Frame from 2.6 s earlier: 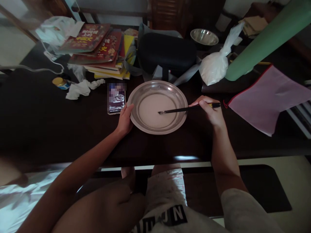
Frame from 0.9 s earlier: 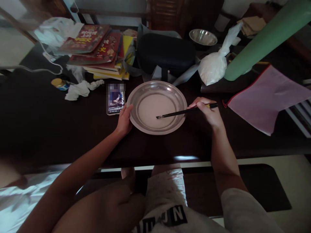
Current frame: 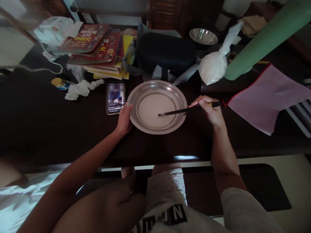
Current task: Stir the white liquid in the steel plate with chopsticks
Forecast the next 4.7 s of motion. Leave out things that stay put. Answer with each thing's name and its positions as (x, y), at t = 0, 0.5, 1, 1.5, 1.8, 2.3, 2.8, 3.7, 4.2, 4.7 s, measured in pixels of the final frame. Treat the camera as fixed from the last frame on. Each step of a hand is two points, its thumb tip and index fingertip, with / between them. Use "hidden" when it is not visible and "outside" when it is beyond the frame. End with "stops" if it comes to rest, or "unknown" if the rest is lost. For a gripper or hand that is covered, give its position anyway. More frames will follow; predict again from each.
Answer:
pair of black chopsticks: (189, 109) (183, 109) (189, 110) (183, 108) (182, 109) (189, 110) (183, 108) (184, 111) (188, 107) (184, 111)
right hand: (197, 101)/(190, 105) (193, 105)/(187, 107) (197, 101)/(190, 105) (193, 104)/(187, 106) (192, 105)/(186, 107) (197, 101)/(190, 105) (192, 105)/(187, 106) (194, 104)/(187, 107) (195, 102)/(189, 104) (193, 104)/(187, 107)

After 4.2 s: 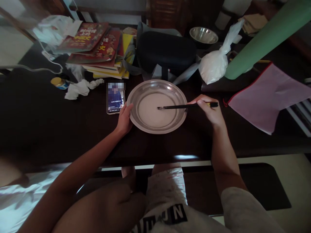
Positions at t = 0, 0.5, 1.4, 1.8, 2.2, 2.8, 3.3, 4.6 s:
pair of black chopsticks: (188, 106) (184, 110) (189, 110) (184, 110) (182, 110) (186, 110) (187, 107) (186, 107)

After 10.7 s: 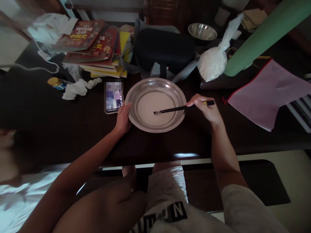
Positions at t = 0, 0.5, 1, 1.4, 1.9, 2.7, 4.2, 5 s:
pair of black chopsticks: (184, 107) (184, 104) (187, 107) (182, 107) (187, 104) (185, 98) (180, 104) (179, 104)
right hand: (193, 100)/(187, 105) (193, 100)/(187, 104) (196, 98)/(188, 105) (192, 101)/(186, 105) (196, 97)/(189, 101) (196, 83)/(188, 87) (190, 94)/(184, 101) (188, 95)/(183, 101)

